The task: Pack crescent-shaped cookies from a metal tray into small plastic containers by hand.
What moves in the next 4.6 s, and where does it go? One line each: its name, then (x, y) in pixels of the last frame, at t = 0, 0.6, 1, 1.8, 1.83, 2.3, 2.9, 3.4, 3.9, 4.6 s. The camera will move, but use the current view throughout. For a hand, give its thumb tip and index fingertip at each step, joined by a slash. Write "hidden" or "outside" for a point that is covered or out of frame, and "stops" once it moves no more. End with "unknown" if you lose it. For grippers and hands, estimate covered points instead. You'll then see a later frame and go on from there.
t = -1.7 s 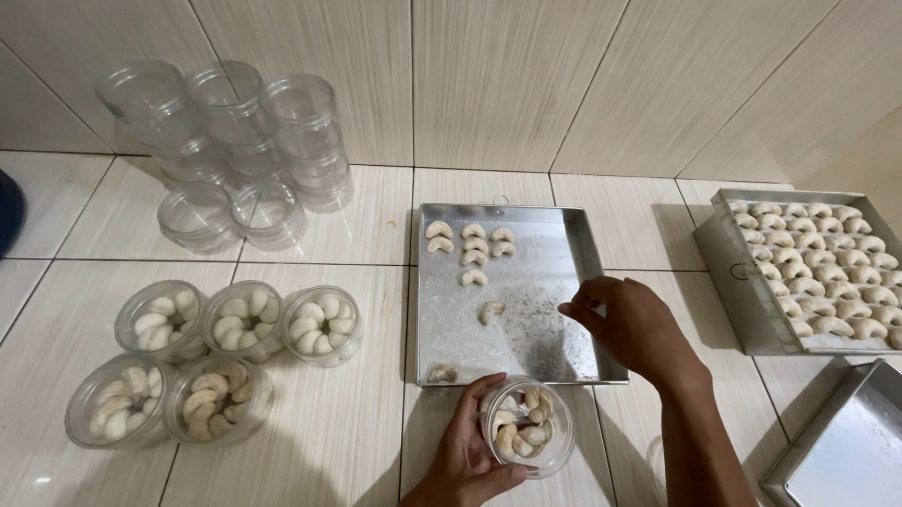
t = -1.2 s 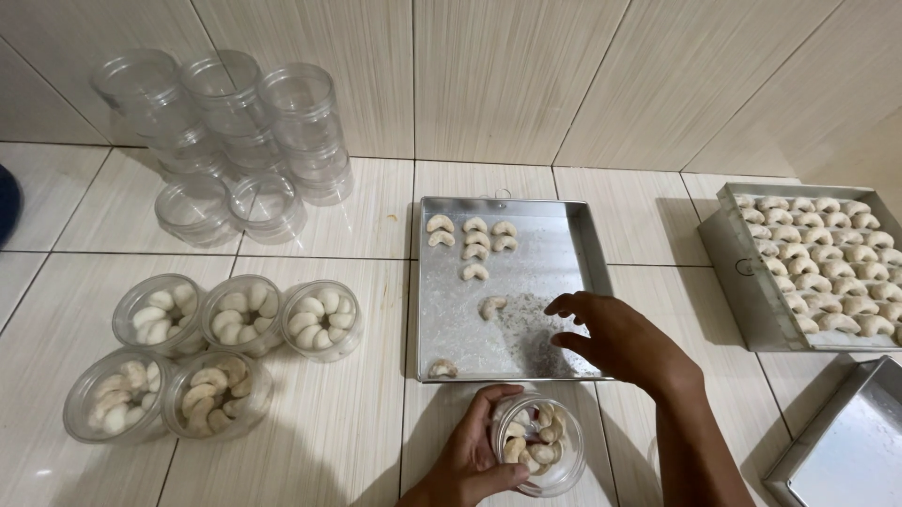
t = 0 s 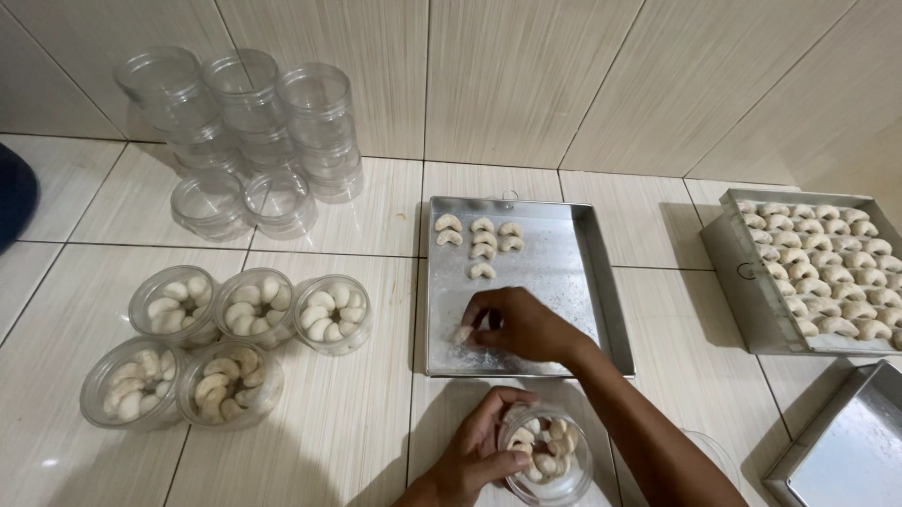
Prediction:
clear round plastic container of cookies: (544, 452) (503, 384) (499, 382) (490, 379) stops
crescent cookie: (462, 334) (544, 296) (567, 303) (504, 372) (501, 372) hidden hidden hidden hidden hidden
left hand: (517, 464)/(537, 402) (477, 403)/(472, 342) (472, 395)/(465, 341) (461, 396)/(455, 339) (462, 397)/(455, 339) (467, 400)/(458, 342) (468, 400)/(457, 342) (468, 403)/(458, 341) (447, 394)/(446, 340) (459, 395)/(452, 341)
right hand: (476, 345)/(468, 333) (546, 306)/(539, 299) (561, 315)/(556, 305) (511, 383)/(506, 365) (510, 382)/(505, 368) (488, 373)/(487, 361) (487, 381)/(483, 365) (498, 373)/(485, 361) (560, 297)/(566, 317) (548, 312)/(540, 270)

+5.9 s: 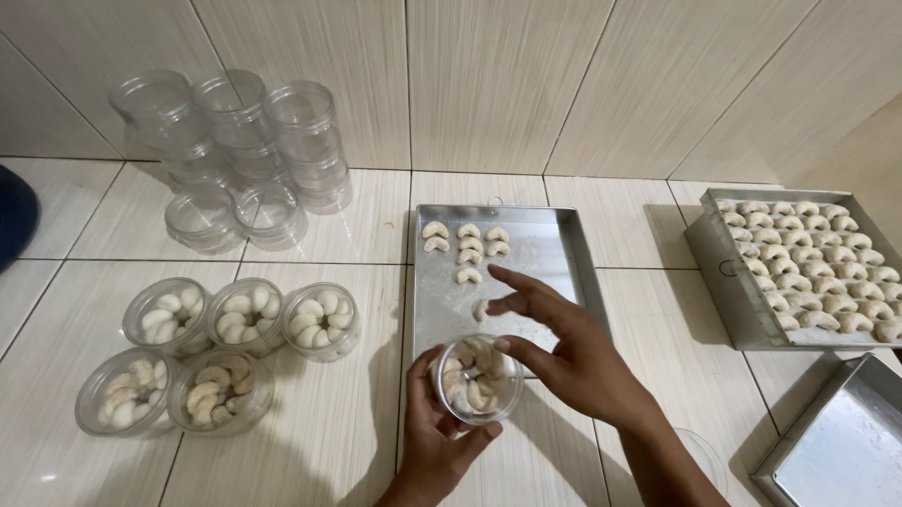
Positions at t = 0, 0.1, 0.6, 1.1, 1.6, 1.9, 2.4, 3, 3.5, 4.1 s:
clear round plastic container of cookies: (478, 379) (468, 372) (470, 377) (469, 373) (524, 438) (511, 421) (500, 415) (496, 413) (490, 411) (477, 405)
left hand: (495, 426)/(441, 349) (490, 417)/(428, 348) (498, 426)/(432, 353) (492, 421)/(429, 349) (498, 438)/(507, 394) (483, 414)/(490, 376) (469, 403)/(480, 372) (462, 400)/(476, 367) (454, 400)/(470, 365) (444, 410)/(452, 362)
right hand: (499, 345)/(489, 308) (507, 361)/(495, 298) (475, 368)/(481, 355) (482, 374)/(482, 349) (569, 298)/(565, 278) (557, 309)/(562, 310) (525, 332)/(522, 305) (518, 329)/(508, 306) (501, 302)/(484, 294) (446, 224)/(449, 224)

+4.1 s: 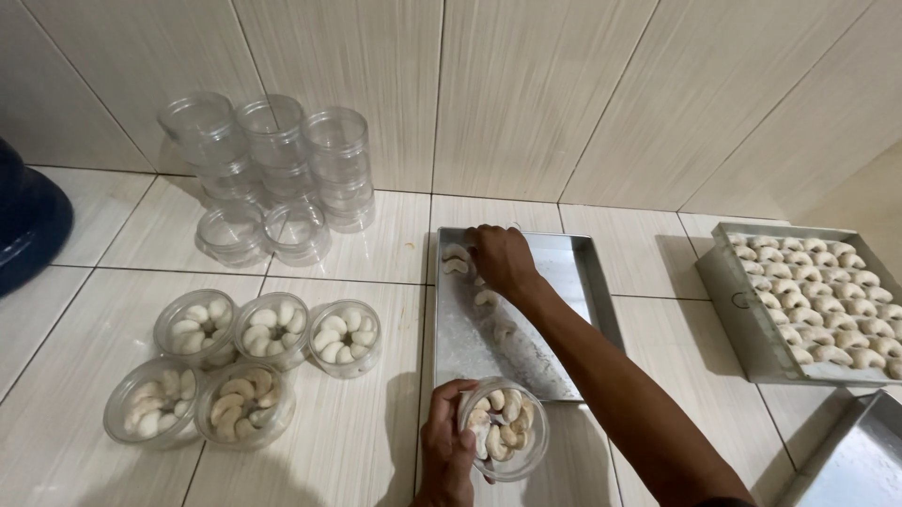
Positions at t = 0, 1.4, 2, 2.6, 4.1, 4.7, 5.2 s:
clear round plastic container of cookies: (503, 428) (499, 424) (500, 422) (504, 409) (502, 393) (515, 398) (512, 402)
crescent cookie: (457, 251) (583, 343) (572, 337) (578, 342) (578, 333) (538, 390) hidden
left hand: (474, 431)/(477, 384) (471, 431)/(469, 377) (469, 431)/(468, 378) (482, 426)/(469, 361) (499, 427)/(472, 355) (511, 430)/(481, 358) (518, 437)/(489, 361)
right hand: (472, 249)/(474, 249) (614, 342)/(586, 338) (566, 347)/(575, 340) (574, 347)/(577, 336) (585, 350)/(576, 328) (549, 410)/(538, 385) (522, 409)/(513, 392)

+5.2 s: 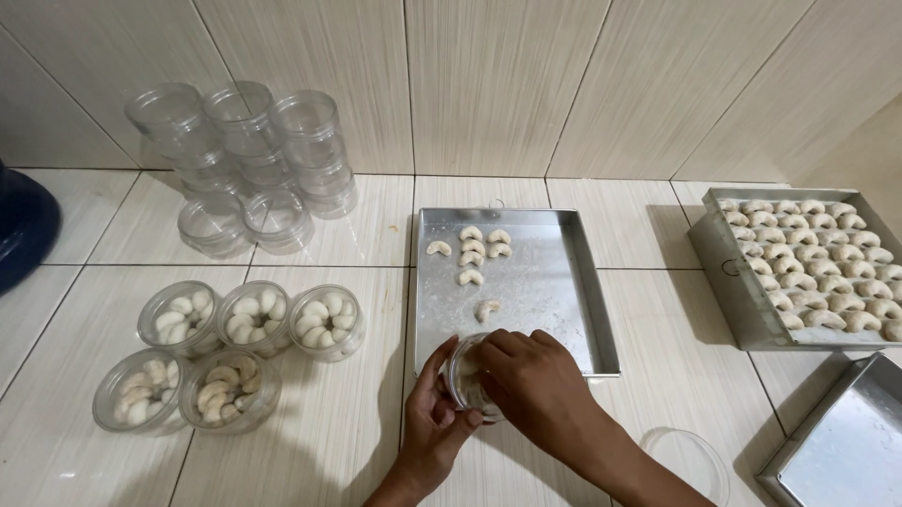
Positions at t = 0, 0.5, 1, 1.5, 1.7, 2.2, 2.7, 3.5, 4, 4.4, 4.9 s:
clear round plastic container of cookies: (479, 377) (483, 376) (478, 374) (484, 374) (497, 390) (501, 407) (509, 423) (493, 410) (490, 405) stops
left hand: (483, 411)/(458, 338) (480, 412)/(454, 339) (471, 405)/(446, 335) (479, 410)/(452, 336) (478, 405)/(465, 343) (475, 418)/(487, 358) (480, 423)/(499, 373) (467, 405)/(475, 362) (460, 398)/(469, 361) stops
right hand: (491, 383)/(481, 367) (490, 388)/(477, 375) (499, 366)/(490, 345) (483, 345)/(485, 294) (492, 365)/(484, 305) (517, 313)/(517, 293) (535, 321)/(517, 299) (526, 316)/(521, 304) (519, 321)/(511, 307) (502, 312)/(485, 294) (496, 314)/(491, 305)

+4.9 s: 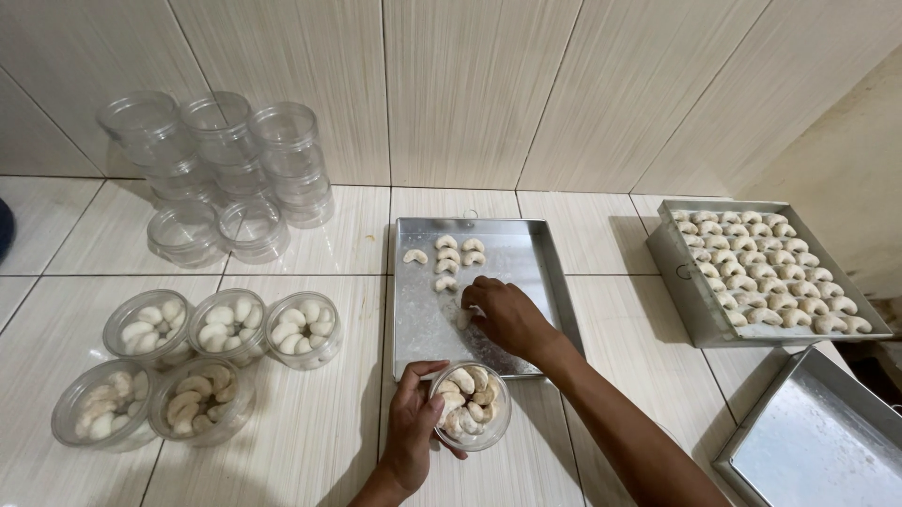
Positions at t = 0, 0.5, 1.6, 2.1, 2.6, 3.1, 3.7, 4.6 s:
clear round plastic container of cookies: (469, 406) (467, 401) (456, 395) (459, 384) (459, 374) (463, 377) (462, 376) (469, 381)
crescent cookie: (467, 314) (496, 318) (550, 291) (533, 314) (497, 349) (460, 358) hidden hidden
left hand: (442, 399)/(448, 363) (437, 396)/(444, 360) (429, 391)/(434, 354) (438, 396)/(428, 346) (446, 405)/(431, 339) (455, 408)/(435, 338) (455, 406)/(435, 339) (462, 412)/(439, 343)
right hand: (474, 320)/(470, 311) (499, 328)/(498, 313) (539, 318)/(551, 307) (530, 336)/(524, 319) (507, 369)/(502, 350) (471, 376)/(470, 360) (467, 382)/(455, 371) (510, 314)/(517, 317)

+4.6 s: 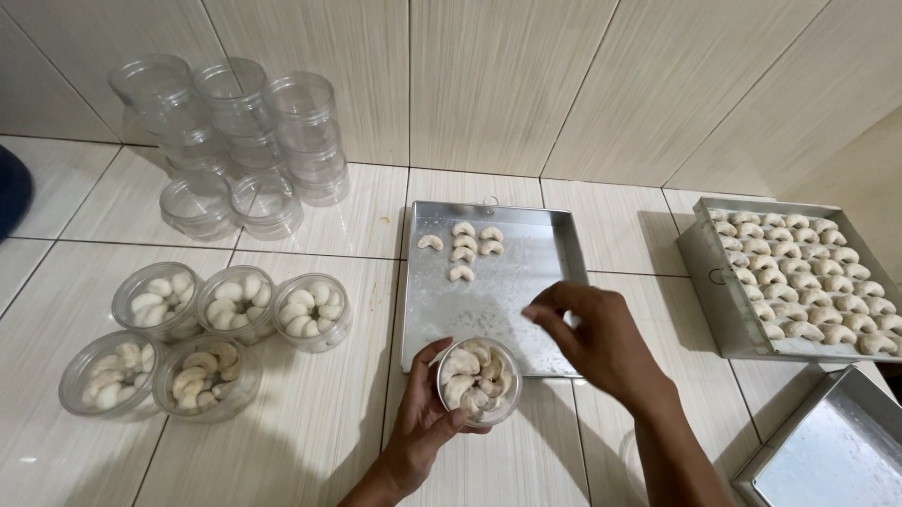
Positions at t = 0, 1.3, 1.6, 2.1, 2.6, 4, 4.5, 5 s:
clear round plastic container of cookies: (478, 382) (469, 397) (467, 410) (467, 395) (460, 393) (474, 406) (502, 413) (503, 407)
crescent cookie: (430, 241) (430, 241) (430, 241) (430, 241) (430, 241) (540, 333) stops
left hand: (469, 415)/(449, 338) (442, 387)/(445, 358) (436, 396)/(451, 356) (436, 385)/(455, 346) (426, 383)/(444, 346) (446, 401)/(459, 351) (481, 411)/(487, 364) (480, 408)/(486, 360)
right hand: (526, 315)/(533, 318) (544, 323)/(533, 302) (537, 324)/(534, 309) (516, 312)/(515, 300) (449, 252)/(448, 238) (536, 347)/(547, 334) stops

